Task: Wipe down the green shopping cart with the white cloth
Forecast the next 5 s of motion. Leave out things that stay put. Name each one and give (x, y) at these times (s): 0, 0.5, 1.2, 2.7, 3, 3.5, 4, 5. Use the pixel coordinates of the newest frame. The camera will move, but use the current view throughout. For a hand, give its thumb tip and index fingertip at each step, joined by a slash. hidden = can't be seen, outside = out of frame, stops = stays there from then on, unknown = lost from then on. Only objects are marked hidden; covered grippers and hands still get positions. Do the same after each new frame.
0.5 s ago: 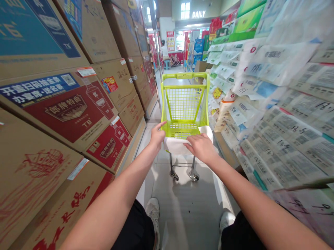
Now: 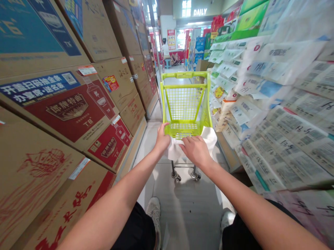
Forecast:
green shopping cart: (184, 118) (181, 118) (184, 119) (194, 121) (197, 121) (201, 125) (199, 130) (196, 120)
white cloth: (190, 148) (183, 147) (184, 150) (185, 160) (182, 158) (207, 148) (197, 161) (210, 130)
left hand: (169, 137)/(170, 125) (160, 138)/(165, 125) (161, 141)/(167, 135) (173, 147)/(170, 150) (171, 146)/(166, 150) (191, 172)/(188, 162) (183, 173)/(176, 172) (186, 155)/(175, 154)
right hand: (181, 145)/(185, 144) (185, 146)/(189, 145) (184, 149)/(189, 148) (189, 150)/(188, 143) (189, 145)/(188, 145) (226, 120)/(223, 117) (196, 146)/(204, 151) (192, 137)/(195, 140)

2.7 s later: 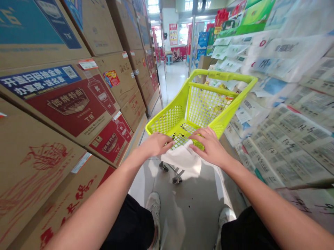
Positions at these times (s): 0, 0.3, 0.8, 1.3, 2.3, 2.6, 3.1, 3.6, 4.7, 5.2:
green shopping cart: (196, 118) (199, 118) (202, 122) (201, 127) (197, 117) (204, 117) (212, 120) (213, 119) (206, 118) (206, 115)
white cloth: (185, 157) (183, 154) (208, 145) (197, 157) (211, 127) (204, 132) (229, 131) (202, 137) (182, 137) (196, 136)
left hand: (173, 143)/(171, 147) (172, 143)/(166, 147) (191, 168)/(188, 158) (184, 169)/(177, 168) (186, 151)/(175, 150) (171, 146)/(165, 144) (164, 142)/(160, 140) (162, 141)/(162, 137) (164, 133)/(164, 122) (174, 140)/(174, 130)
right hand: (190, 147)/(189, 139) (190, 141)/(189, 142) (227, 117)/(225, 114) (197, 143)/(205, 148) (193, 134)/(196, 137) (185, 139)/(184, 134) (203, 129)/(207, 131) (173, 141)/(176, 132) (181, 136)/(183, 130) (198, 127)/(197, 128)

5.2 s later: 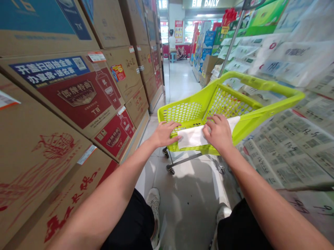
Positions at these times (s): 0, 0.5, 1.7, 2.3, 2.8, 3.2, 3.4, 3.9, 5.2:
white cloth: (202, 134) (197, 134) (217, 129) (222, 124) (200, 130) (200, 130) (195, 133) (201, 135) (208, 131)
left hand: (181, 137)/(181, 127) (178, 132)/(169, 137) (170, 127)/(164, 136) (170, 126)/(164, 134) (171, 126)/(164, 132) (173, 127)/(165, 133) (174, 128)/(166, 134) (174, 127)/(165, 135) (169, 122)/(166, 132)
right hand: (206, 126)/(204, 127) (200, 127)/(203, 129) (207, 126)/(210, 123) (219, 120)/(222, 112) (202, 130)/(205, 118) (198, 132)/(204, 120) (195, 131)/(198, 126) (200, 125)/(207, 130) (201, 125)/(206, 128)

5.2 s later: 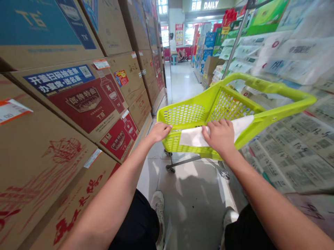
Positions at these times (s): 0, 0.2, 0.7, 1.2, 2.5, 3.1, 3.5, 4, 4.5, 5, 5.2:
green shopping cart: (217, 117) (219, 119) (214, 119) (219, 119) (219, 120) (225, 121) (220, 119) (224, 120) (218, 119) (216, 120) (216, 120)
white cloth: (211, 133) (193, 138) (217, 134) (192, 140) (230, 133) (200, 143) (223, 134) (200, 139) (221, 135) (203, 137) (220, 133)
left hand: (172, 125)/(168, 134) (173, 122)/(171, 132) (162, 116)/(162, 130) (173, 120)/(170, 134) (168, 123)/(161, 134) (184, 131)/(178, 140) (176, 123)/(169, 132) (180, 128)/(175, 134) (173, 125)/(169, 132) (170, 125)/(166, 133) (165, 122)/(162, 129)
right hand: (204, 127)/(209, 130) (186, 135)/(192, 135) (208, 126)/(212, 130) (182, 137)/(189, 136) (217, 127)/(222, 130) (189, 138)/(194, 138) (212, 127)/(217, 130) (194, 135)/(199, 135) (203, 131)/(208, 130) (200, 132)/(203, 131) (211, 129)/(213, 129)

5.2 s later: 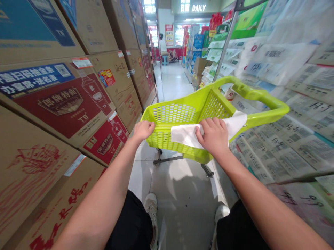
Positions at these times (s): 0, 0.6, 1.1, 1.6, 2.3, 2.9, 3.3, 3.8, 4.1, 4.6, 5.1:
green shopping cart: (204, 119) (206, 119) (205, 118) (205, 117) (205, 117) (204, 118) (203, 119) (206, 118) (204, 118) (203, 126) (199, 128)
white cloth: (206, 132) (186, 138) (201, 134) (192, 135) (187, 138) (194, 134) (198, 133) (194, 137) (192, 138) (219, 136) (220, 137)
left hand: (154, 123)/(152, 130) (168, 129)/(165, 137) (164, 127)/(161, 135) (163, 126)/(161, 135) (169, 131)/(166, 138) (165, 128)/(162, 134) (161, 127)/(158, 135) (167, 130)/(164, 138) (171, 132)/(167, 140) (180, 144)/(174, 150) (211, 157)/(203, 159)
right hand: (198, 128)/(200, 128) (183, 135)/(187, 134) (188, 132)/(193, 129) (191, 131)/(194, 129) (179, 138)/(182, 134) (183, 133)/(189, 128) (194, 130)/(196, 127) (181, 138)/(187, 130) (191, 135)/(194, 130) (208, 130)/(215, 125) (215, 134)/(215, 131)

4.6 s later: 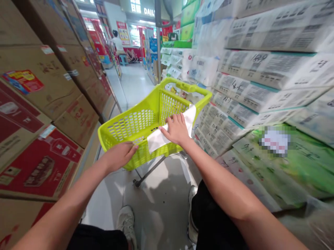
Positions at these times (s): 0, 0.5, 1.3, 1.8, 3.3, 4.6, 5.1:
green shopping cart: (156, 125) (152, 128) (149, 126) (153, 125) (146, 122) (139, 122) (139, 121)
white cloth: (170, 131) (172, 132) (170, 126) (174, 133) (162, 142) (177, 131) (176, 130)
left hand: (137, 146)/(132, 154) (163, 150)/(159, 155) (134, 160)/(128, 153) (150, 157)/(136, 153) (140, 155)/(145, 144) (149, 140)/(149, 130) (151, 136)/(144, 129)
right hand: (159, 128)/(167, 123) (166, 130)/(168, 127) (163, 126)/(164, 120) (165, 137)/(169, 132) (153, 146)/(159, 147) (167, 145)/(169, 139) (170, 134)/(165, 133)

